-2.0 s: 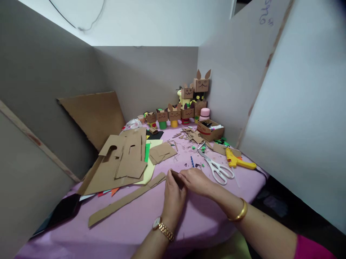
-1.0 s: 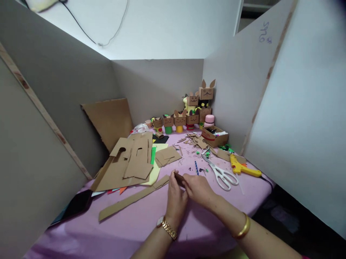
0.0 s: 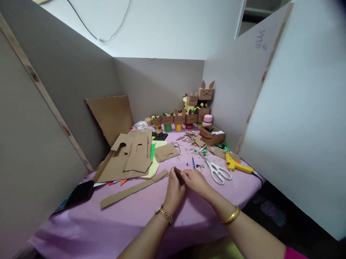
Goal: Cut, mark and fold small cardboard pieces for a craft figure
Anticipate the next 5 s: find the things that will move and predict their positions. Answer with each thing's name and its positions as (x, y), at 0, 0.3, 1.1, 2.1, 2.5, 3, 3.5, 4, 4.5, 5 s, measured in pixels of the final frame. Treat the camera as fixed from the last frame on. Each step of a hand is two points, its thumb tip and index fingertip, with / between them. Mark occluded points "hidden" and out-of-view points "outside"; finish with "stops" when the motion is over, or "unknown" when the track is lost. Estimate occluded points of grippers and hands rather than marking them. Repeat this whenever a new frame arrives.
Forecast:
small brown cardboard squares: (179, 175) (179, 176) (197, 220) (186, 220) (178, 201) (173, 199) (182, 209) (194, 222) (178, 219) (179, 221)
white-handled scissors: (214, 168) (214, 168) (214, 168) (214, 168) (214, 168) (215, 166) (214, 214) (215, 213) (221, 244) (225, 248)
left hand: (186, 179)/(181, 169) (186, 180)/(180, 169) (196, 224)/(194, 220) (194, 226)/(196, 220) (184, 205)/(182, 200) (177, 202)/(175, 196) (180, 216)/(181, 210) (199, 228)/(195, 220) (185, 226)/(180, 214) (186, 229)/(181, 217)
right hand: (180, 174)/(183, 180) (180, 176)/(181, 180) (202, 216)/(200, 218) (196, 225)/(199, 237) (203, 185)/(204, 189) (218, 171)/(217, 166) (207, 235)/(207, 210) (207, 241)/(206, 208) outside/(215, 237) outside/(219, 244)

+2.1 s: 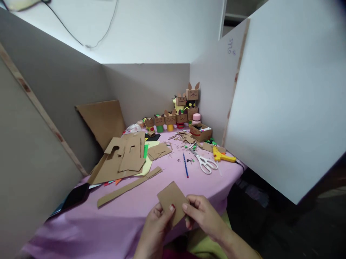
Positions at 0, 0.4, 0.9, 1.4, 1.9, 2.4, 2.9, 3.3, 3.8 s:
small brown cardboard squares: (173, 202) (168, 191) (164, 189) (171, 195) (180, 203) (165, 200) (166, 202) (166, 203) (167, 205)
white-handled scissors: (203, 161) (203, 161) (202, 159) (197, 196) (195, 192) (203, 219) (206, 221) stops
left hand: (179, 205)/(182, 202) (173, 193)/(172, 189) (167, 192)/(166, 188) (170, 202)/(170, 197) (184, 207)/(181, 202) (170, 203)/(168, 198) (171, 206)/(168, 200) (171, 207)/(168, 202) (172, 208)/(169, 200)
right hand: (181, 205)/(185, 215) (191, 175)/(192, 179) (205, 164)/(205, 159) (191, 212)/(193, 195) (188, 212)/(189, 191) (209, 246)/(199, 214) (215, 251)/(201, 219) (214, 252)/(202, 219) (215, 252)/(205, 217)

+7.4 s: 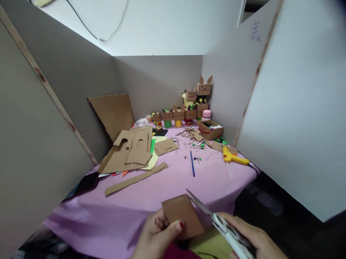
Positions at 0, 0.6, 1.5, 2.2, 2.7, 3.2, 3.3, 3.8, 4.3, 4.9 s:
small brown cardboard squares: (183, 217) (178, 225) (182, 235) (187, 246) (188, 246) (190, 239) (190, 238) (175, 220) (175, 220) (183, 231)
white-handled scissors: hidden (228, 226) (231, 237) (227, 240) (225, 239) (222, 233) (220, 231) (225, 220) (218, 219) (178, 202)
left hand: (185, 223)/(188, 212) (178, 233)/(191, 231) (174, 242)/(180, 248) (182, 247)/(188, 258) (185, 251)/(195, 258) (186, 247)/(193, 253) (184, 244)/(191, 251) (176, 227)/(183, 229) (176, 226)/(182, 230) (175, 236)/(184, 239)

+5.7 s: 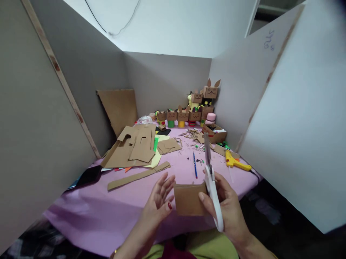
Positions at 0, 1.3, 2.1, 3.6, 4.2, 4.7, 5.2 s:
small brown cardboard squares: (190, 200) (178, 194) (172, 197) (178, 208) (183, 215) (184, 217) (190, 222)
white-handled scissors: (211, 181) (213, 191) (215, 215) (217, 221) (217, 223) stops
left hand: (171, 204)/(170, 174) (179, 191)/(178, 186) (174, 197)/(172, 194) (180, 208)/(180, 203) (187, 217)/(188, 209) (189, 219)/(189, 212) (192, 223)/(194, 218)
right hand: (200, 193)/(204, 174) (202, 202)/(207, 182) (227, 245)/(211, 211) (229, 245)/(211, 218) (228, 248)/(212, 218) (229, 249)/(212, 219) (230, 250)/(212, 223)

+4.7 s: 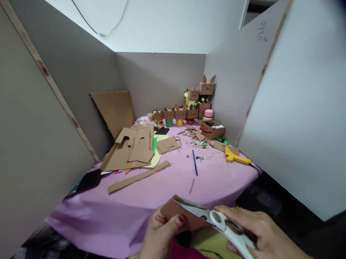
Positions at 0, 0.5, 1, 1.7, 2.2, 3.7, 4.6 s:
small brown cardboard squares: (183, 216) (189, 221) (189, 221) (188, 208) (186, 205) (168, 183) (197, 225)
white-handled scissors: (216, 219) (217, 221) (216, 220) (213, 196) (207, 193) (203, 203) (210, 193)
left hand: (188, 217)/(189, 211) (191, 222)/(193, 216) (190, 222)/(192, 217) (193, 208)/(193, 207) (189, 207)/(186, 214) (170, 180)/(171, 178) (202, 226)/(204, 232)
right hand: (229, 244)/(212, 215) (230, 245)/(212, 219) (230, 241)/(210, 216) (209, 216)/(203, 191) (200, 208)/(198, 187) (198, 221)/(196, 199) (201, 215)/(202, 189)

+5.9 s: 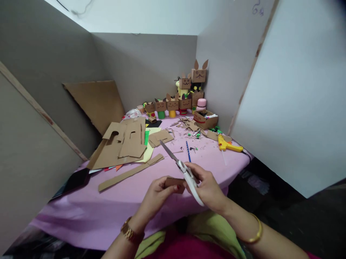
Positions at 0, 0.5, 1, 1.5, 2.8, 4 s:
small brown cardboard squares: (175, 183) (170, 183) (168, 181) (168, 182) (175, 208) (182, 216)
white-handled scissors: (184, 170) (190, 173) (181, 194) (180, 196) (215, 210) (217, 215)
left hand: (180, 188)/(181, 187) (173, 184)/(174, 183) (174, 185)/(177, 183) (175, 186)/(176, 185) (182, 212)/(181, 224) (185, 220)/(185, 228)
right hand: (186, 186)/(179, 168) (184, 184)/(184, 168) (178, 210)/(176, 199) (178, 212)/(178, 209) (227, 235)/(211, 205) (229, 237)/(213, 210)

